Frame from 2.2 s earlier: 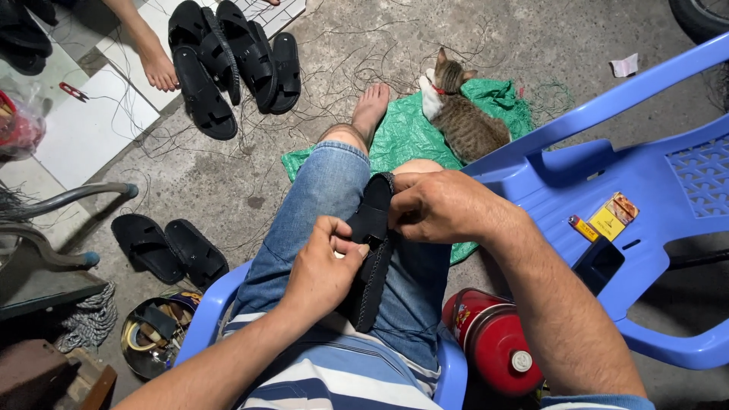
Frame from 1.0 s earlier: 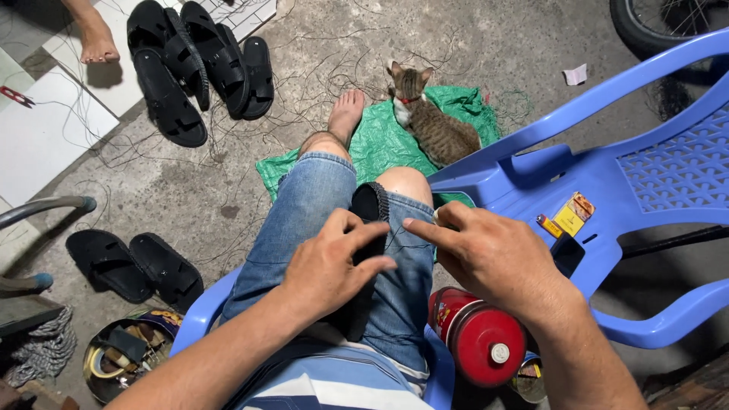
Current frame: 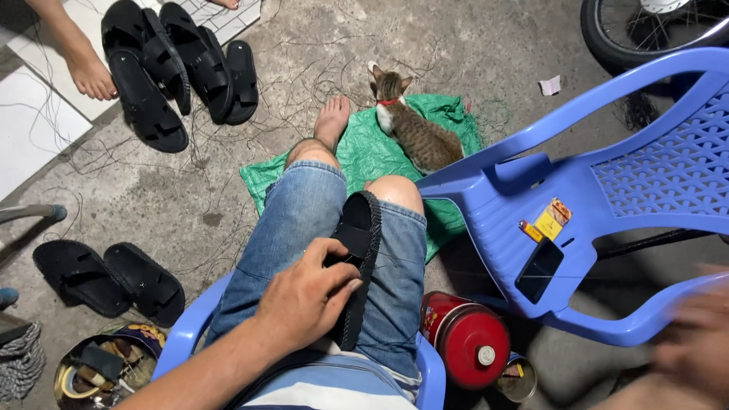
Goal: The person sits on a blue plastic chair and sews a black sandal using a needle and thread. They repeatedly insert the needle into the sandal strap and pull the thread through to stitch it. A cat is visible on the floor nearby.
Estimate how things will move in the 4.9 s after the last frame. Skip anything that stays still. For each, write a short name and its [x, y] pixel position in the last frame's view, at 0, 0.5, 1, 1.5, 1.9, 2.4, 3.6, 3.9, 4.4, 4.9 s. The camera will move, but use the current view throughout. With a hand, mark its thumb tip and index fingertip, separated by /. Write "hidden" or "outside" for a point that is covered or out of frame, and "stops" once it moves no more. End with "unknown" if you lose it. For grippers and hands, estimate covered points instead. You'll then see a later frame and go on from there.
sewing awl with brass-tipped handle: [428, 253] [425, 259] [421, 267] [430, 300] [445, 333] [442, 297] [408, 283] [435, 276] [426, 268] [422, 251]
black sewing thread: [393, 280] [393, 258] [383, 260] [392, 280] hidden hidden hidden hidden hidden hidden
left hand: [355, 286]/[355, 276] [324, 338]/[340, 346] [335, 289]/[335, 278] [207, 226]/[186, 228] [390, 239]/[350, 227] [388, 252]/[368, 263] [293, 229]/[319, 178] [375, 284]/[385, 213] [375, 271]/[384, 212] [380, 271]/[388, 211]
right hand: [600, 278]/[595, 286] [401, 253]/[399, 252] [393, 257]/[391, 255] [404, 294]/[403, 297] [419, 331]/[420, 336] [408, 290]/[423, 258] [403, 291]/[399, 275] [422, 282]/[411, 252] [416, 270]/[399, 248] [418, 267]/[398, 244]

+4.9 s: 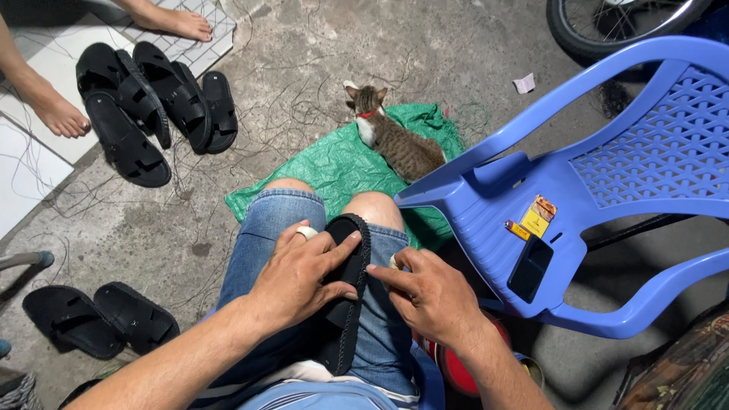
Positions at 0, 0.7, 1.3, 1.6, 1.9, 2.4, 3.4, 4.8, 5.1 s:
sewing awl with brass-tipped handle: [395, 271] hidden hidden hidden hidden hidden hidden [439, 340] [407, 300]
black sewing thread: hidden hidden [290, 285] [310, 249] [330, 261] [359, 278] [355, 260] [397, 282] [378, 291]
left hand: [356, 295]/[358, 235] [357, 284]/[357, 225] [281, 272]/[282, 278] [325, 231]/[320, 238] [350, 256]/[366, 247] [350, 278]/[344, 264] [349, 267]/[343, 247] [366, 302]/[374, 291] [355, 312]/[362, 305]
right hand: [394, 287]/[370, 267] [365, 266]/[369, 256] [367, 290]/[368, 270] [366, 290]/[366, 269] [370, 290]/[370, 269] [373, 286]/[372, 269] [370, 274]/[370, 263] [411, 335]/[417, 270] [384, 296]/[383, 294]

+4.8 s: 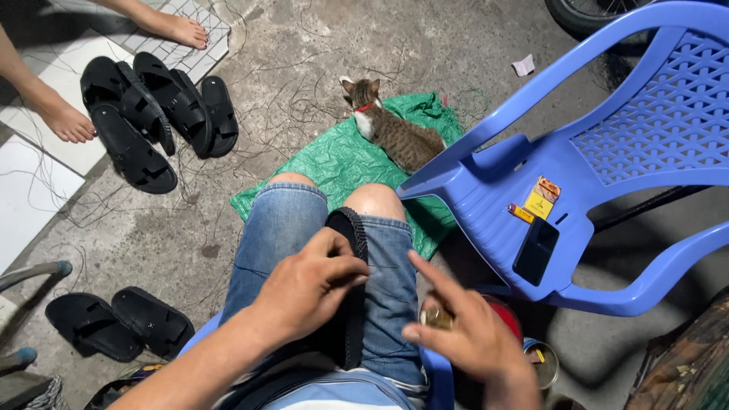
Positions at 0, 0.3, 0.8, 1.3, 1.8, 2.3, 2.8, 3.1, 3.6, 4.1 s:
sewing awl with brass-tipped handle: [433, 315] [402, 280] [713, 352] [410, 273] [408, 268] [401, 273] [416, 269] [388, 268] hidden hidden
black sewing thread: [390, 262] [372, 272] [391, 287] [374, 264] [369, 257] [330, 232] [279, 242] hidden hidden hidden
left hand: [360, 282]/[368, 271] [349, 292]/[356, 285] [330, 291]/[343, 289] [294, 261]/[296, 252] [286, 206]/[303, 182] [304, 226]/[336, 215] [229, 202]/[216, 186] [338, 284]/[341, 232] [344, 275]/[351, 227] [350, 270]/[353, 223]
right hand: [406, 312]/[410, 250] [378, 276]/[379, 276] outside/[703, 329] [386, 274]/[384, 269] [383, 264]/[381, 262] [374, 263]/[373, 260] [412, 272]/[397, 245] [389, 278]/[361, 255] [384, 275]/[362, 252] [357, 261]/[363, 252]

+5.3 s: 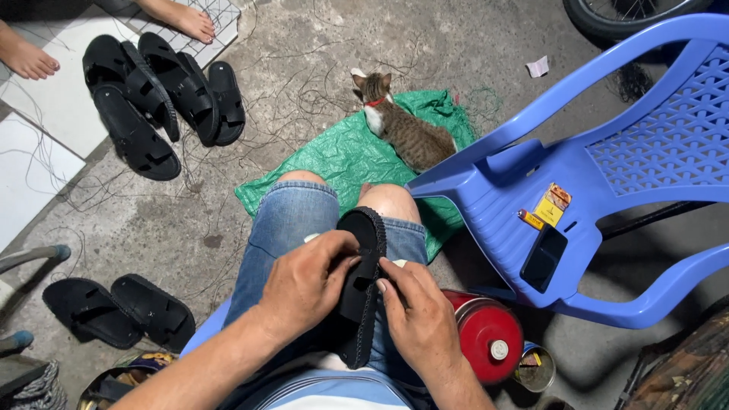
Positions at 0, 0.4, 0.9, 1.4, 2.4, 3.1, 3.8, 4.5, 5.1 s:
sewing awl with brass-tipped handle: hidden hidden hidden hidden hidden [422, 277] [412, 279] [438, 295] [408, 261]
black sewing thread: [364, 260] [366, 259] [385, 263] [406, 266] [401, 279] [384, 268] [352, 240] hidden hidden
left hand: [351, 259]/[353, 246] [357, 268]/[350, 252] [349, 274]/[367, 254] [374, 291]/[393, 245] [355, 298]/[363, 292] [309, 261]/[320, 272] [320, 237]/[361, 232] [311, 258]/[315, 221] [361, 296]/[359, 228]
right hand: [383, 285]/[384, 260] [381, 278]/[383, 258] [383, 283]/[382, 259] [448, 305]/[424, 262] [668, 304]/[676, 298] [398, 273]/[395, 271] [383, 272]/[383, 273] [435, 300]/[409, 277] [406, 281]/[378, 261]

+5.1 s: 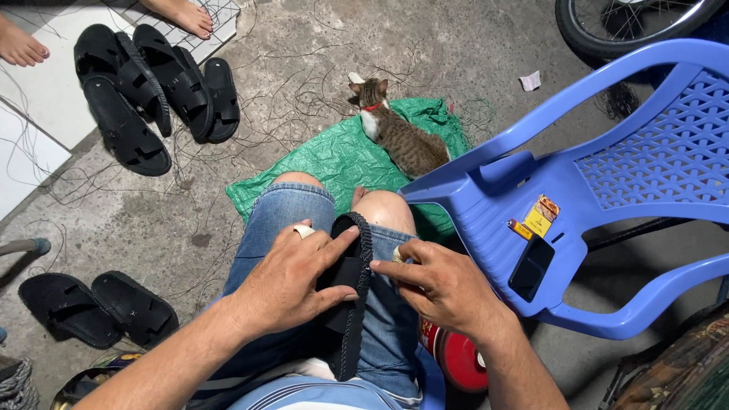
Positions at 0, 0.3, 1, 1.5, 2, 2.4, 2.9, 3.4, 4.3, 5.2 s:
sewing awl with brass-tipped handle: [402, 264] hidden hidden hidden hidden hidden hidden hidden [428, 285] [513, 306]
black sewing thread: hidden hidden hidden [304, 285] [333, 271] [357, 260] hidden hidden [387, 285] [396, 282]
left hand: [354, 298]/[355, 229] [362, 293]/[363, 230] [356, 288]/[353, 226] [295, 295]/[306, 285] [349, 239]/[362, 235] [351, 270]/[348, 257] [350, 270]/[347, 250] [328, 281]/[379, 248] [363, 292]/[367, 286] [332, 302]/[345, 282]
right hand: [400, 284]/[373, 264] [390, 286]/[373, 262] [368, 272]/[367, 260] [377, 289]/[375, 264] [375, 285]/[372, 263] [376, 285]/[375, 261] [376, 287]/[375, 264] [385, 301]/[375, 267] [391, 280]/[396, 293] [487, 300]/[491, 278]

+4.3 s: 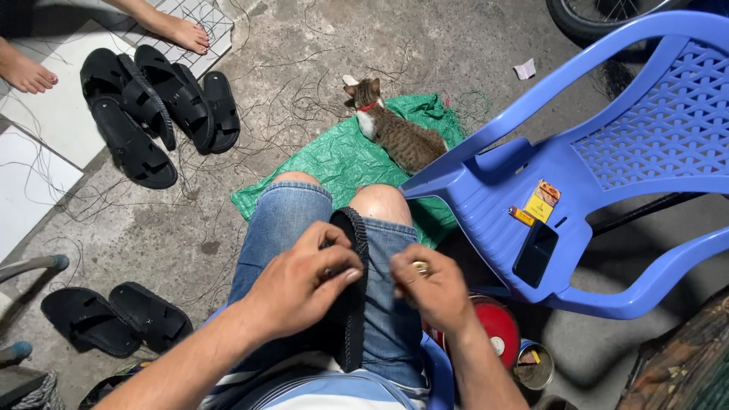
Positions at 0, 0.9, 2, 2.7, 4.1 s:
sewing awl with brass-tipped handle: [419, 268] [509, 286] [404, 272] [404, 268] hidden
black sewing thread: [379, 269] [394, 271] [332, 236] hidden [298, 258]
left hand: [355, 277]/[359, 271] [326, 288]/[338, 268] [312, 229]/[337, 219] [289, 246]/[291, 215] [298, 252]/[297, 253]
right hand: [384, 265]/[390, 278] [483, 282]/[487, 261] [371, 267]/[371, 267] [404, 278]/[375, 253] [366, 275]/[364, 252]

